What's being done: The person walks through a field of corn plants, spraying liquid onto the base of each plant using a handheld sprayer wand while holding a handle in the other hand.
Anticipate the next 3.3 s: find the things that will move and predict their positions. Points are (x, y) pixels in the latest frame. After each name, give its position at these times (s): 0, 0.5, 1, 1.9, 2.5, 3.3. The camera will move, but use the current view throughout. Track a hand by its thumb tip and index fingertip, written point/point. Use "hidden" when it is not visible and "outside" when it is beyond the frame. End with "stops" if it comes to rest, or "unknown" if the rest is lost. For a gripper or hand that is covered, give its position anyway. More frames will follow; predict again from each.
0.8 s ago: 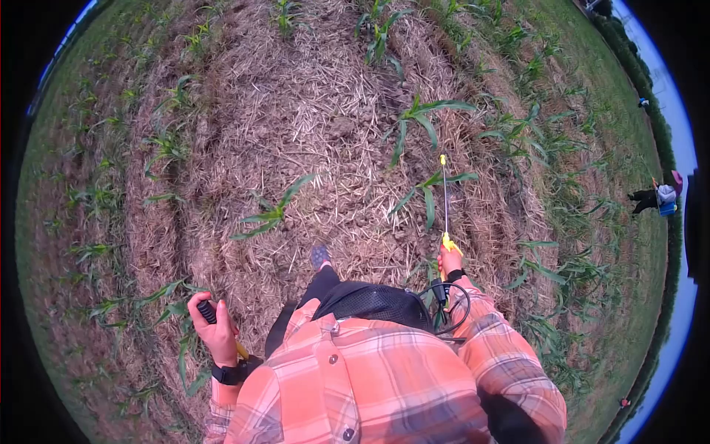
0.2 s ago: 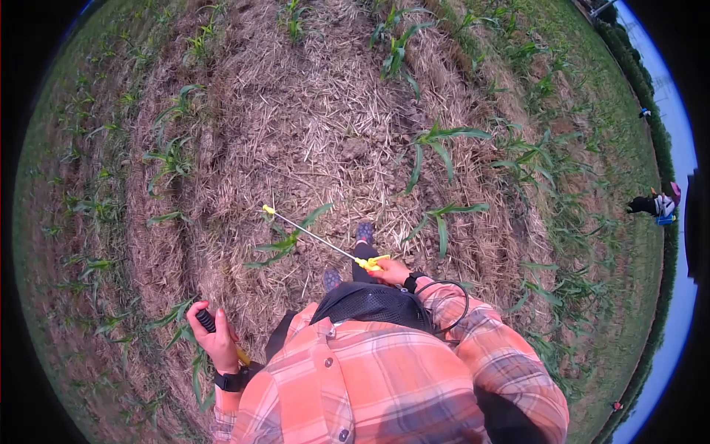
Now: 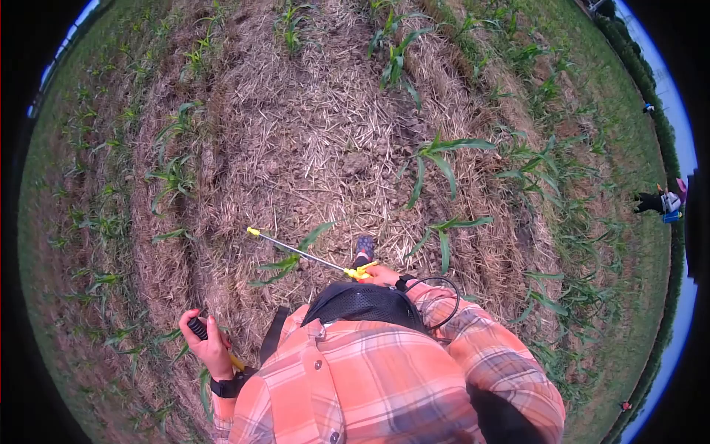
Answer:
sprayer wand with yellow grip and nozzle: (318, 261) (413, 171) (436, 140) (309, 101) (409, 78) (317, 37)
pump handle with black ribbed grip: (199, 329) (217, 223) (194, 152) (178, 67) (226, 18) outside
left hand: (210, 318)/(197, 312) (231, 213)/(219, 204) (207, 147)/(198, 138) (187, 65)/(182, 60) (235, 19)/(230, 14) outside
right hand: (359, 281)/(359, 276) (420, 197)/(421, 202) (434, 161)/(434, 165) (332, 117)/(336, 120) (405, 95)/(406, 98) (331, 43)/(335, 49)

